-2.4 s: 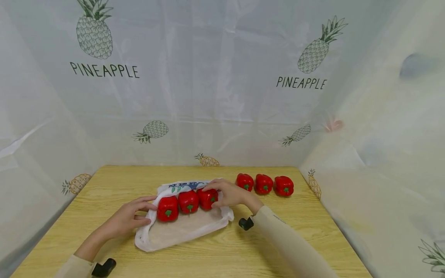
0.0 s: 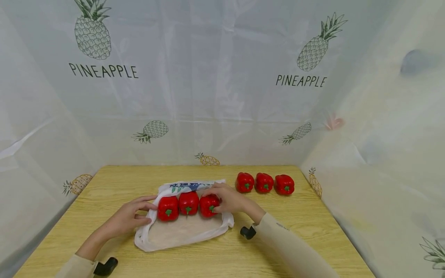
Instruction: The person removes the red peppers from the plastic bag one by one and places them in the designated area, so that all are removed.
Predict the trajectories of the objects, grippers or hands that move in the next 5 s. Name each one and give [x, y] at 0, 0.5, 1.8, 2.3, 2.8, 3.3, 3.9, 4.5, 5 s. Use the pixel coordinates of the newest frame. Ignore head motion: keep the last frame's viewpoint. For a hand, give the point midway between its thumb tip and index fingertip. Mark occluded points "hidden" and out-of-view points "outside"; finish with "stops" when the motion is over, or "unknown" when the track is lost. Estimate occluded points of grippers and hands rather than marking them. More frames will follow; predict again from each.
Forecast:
red bell pepper: [209, 205] [212, 203] [242, 195] [251, 196] [252, 201] [252, 204] stops
right hand: [206, 205] [211, 203] [244, 196] [253, 196] [254, 201] [253, 205] [254, 206] [254, 207] [258, 203]

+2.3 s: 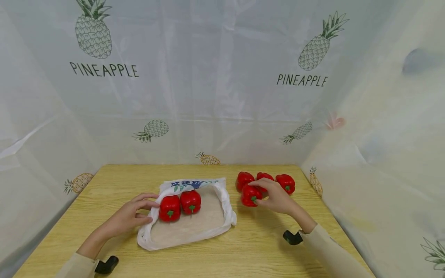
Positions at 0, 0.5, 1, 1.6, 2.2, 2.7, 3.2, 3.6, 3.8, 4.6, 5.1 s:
red bell pepper: [252, 195] [253, 200] [252, 204] stops
right hand: [254, 196] [254, 200] [254, 205] [254, 206] [255, 206] [258, 203] [244, 199] [221, 200] [212, 201] [189, 202] [186, 203]

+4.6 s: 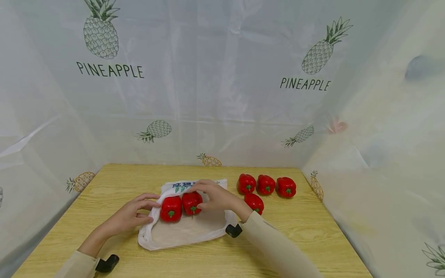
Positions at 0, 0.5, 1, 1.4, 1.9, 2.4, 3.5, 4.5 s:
red bell pepper: [192, 203] [192, 203] [193, 203] [192, 204] [193, 205] [193, 205] [202, 206] [216, 202]
right hand: [191, 202] [188, 204] [190, 205] [188, 206] [189, 206] [189, 207] [199, 208] [215, 204]

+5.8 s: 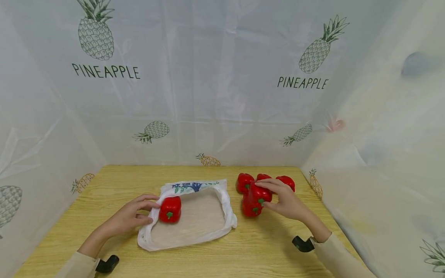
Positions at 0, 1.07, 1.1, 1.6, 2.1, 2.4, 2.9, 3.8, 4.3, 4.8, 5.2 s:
red bell pepper: [261, 194] [277, 199] [277, 199] [277, 204] stops
right hand: [260, 197] [279, 201] [280, 202] [278, 206] [277, 208] [277, 208] [276, 208] [278, 207] [264, 201] [235, 201] [208, 204]

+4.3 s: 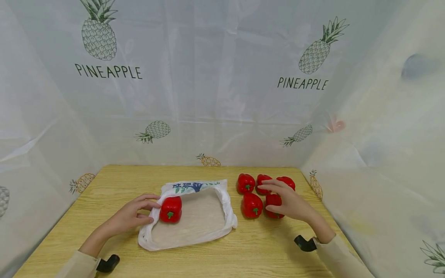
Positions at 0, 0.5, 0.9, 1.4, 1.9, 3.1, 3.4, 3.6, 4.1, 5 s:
red bell pepper: [171, 209] [171, 209] [171, 209] [171, 209] [171, 209] [170, 209] [170, 210] [170, 210] [172, 212] [183, 211]
right hand: [264, 201] [235, 200] [208, 203] [184, 209] [173, 211] [167, 211] [166, 211] [167, 211] [169, 213] [181, 212]

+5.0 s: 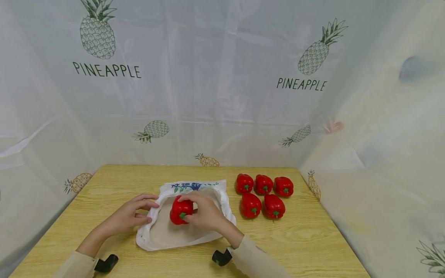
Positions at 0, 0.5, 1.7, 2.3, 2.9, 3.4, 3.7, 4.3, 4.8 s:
red bell pepper: [181, 211] [195, 206] [254, 187] [280, 187] [291, 192] [296, 198] [296, 200] [296, 206] [295, 207]
right hand: [179, 212] [194, 209] [257, 190] [284, 190] [295, 194] [299, 199] [300, 203] [299, 208] [299, 209]

